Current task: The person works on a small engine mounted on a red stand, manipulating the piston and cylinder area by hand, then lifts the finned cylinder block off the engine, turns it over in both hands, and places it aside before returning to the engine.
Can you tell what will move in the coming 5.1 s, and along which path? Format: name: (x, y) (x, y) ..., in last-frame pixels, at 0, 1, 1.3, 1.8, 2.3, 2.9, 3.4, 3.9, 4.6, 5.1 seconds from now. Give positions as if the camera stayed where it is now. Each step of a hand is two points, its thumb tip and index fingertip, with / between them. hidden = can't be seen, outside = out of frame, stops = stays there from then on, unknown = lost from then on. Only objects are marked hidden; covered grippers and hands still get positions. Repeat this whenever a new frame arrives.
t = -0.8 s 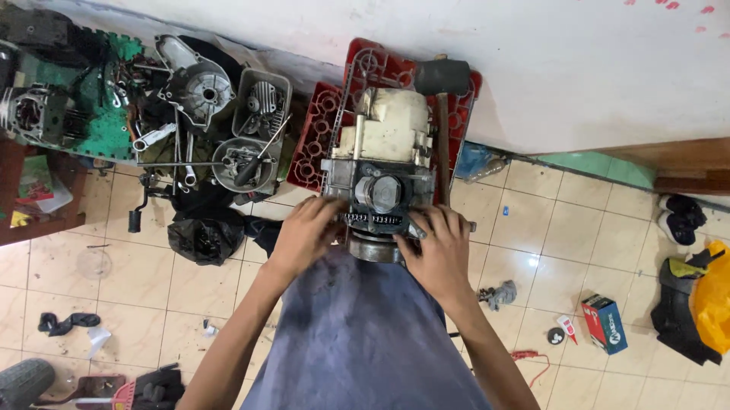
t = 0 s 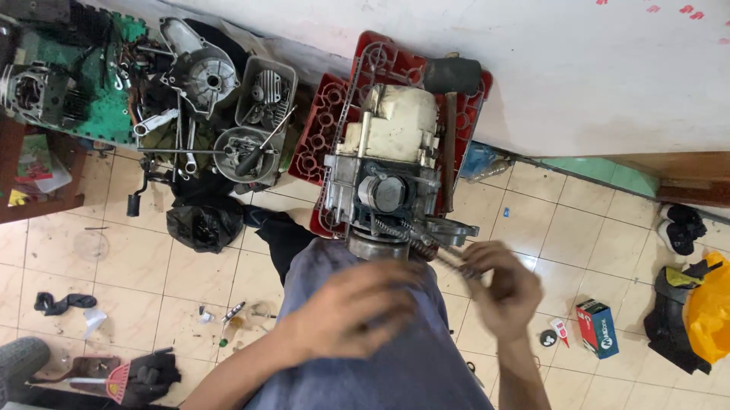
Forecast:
metal timing chain: (413, 239) (396, 221) (396, 221) (396, 221) (396, 221) (395, 223) (391, 220) (392, 222) (398, 222) (390, 225)
left hand: (400, 311)/(408, 297) (348, 218)/(348, 207) (364, 218)/(358, 194) (353, 197)/(351, 190) (353, 201)/(351, 193) (370, 245)/(369, 226) (367, 243)/(365, 224) (368, 247)/(366, 225) (375, 234)/(368, 224) (365, 237)/(358, 226)
right hand: (464, 276)/(473, 264) (481, 223)/(474, 220) (438, 211)/(440, 195) (417, 190)/(420, 179) (416, 190)/(420, 181) (422, 236)/(423, 212) (420, 233)/(418, 213) (399, 243)/(402, 230) (404, 240)/(402, 228) (406, 239)/(412, 230)

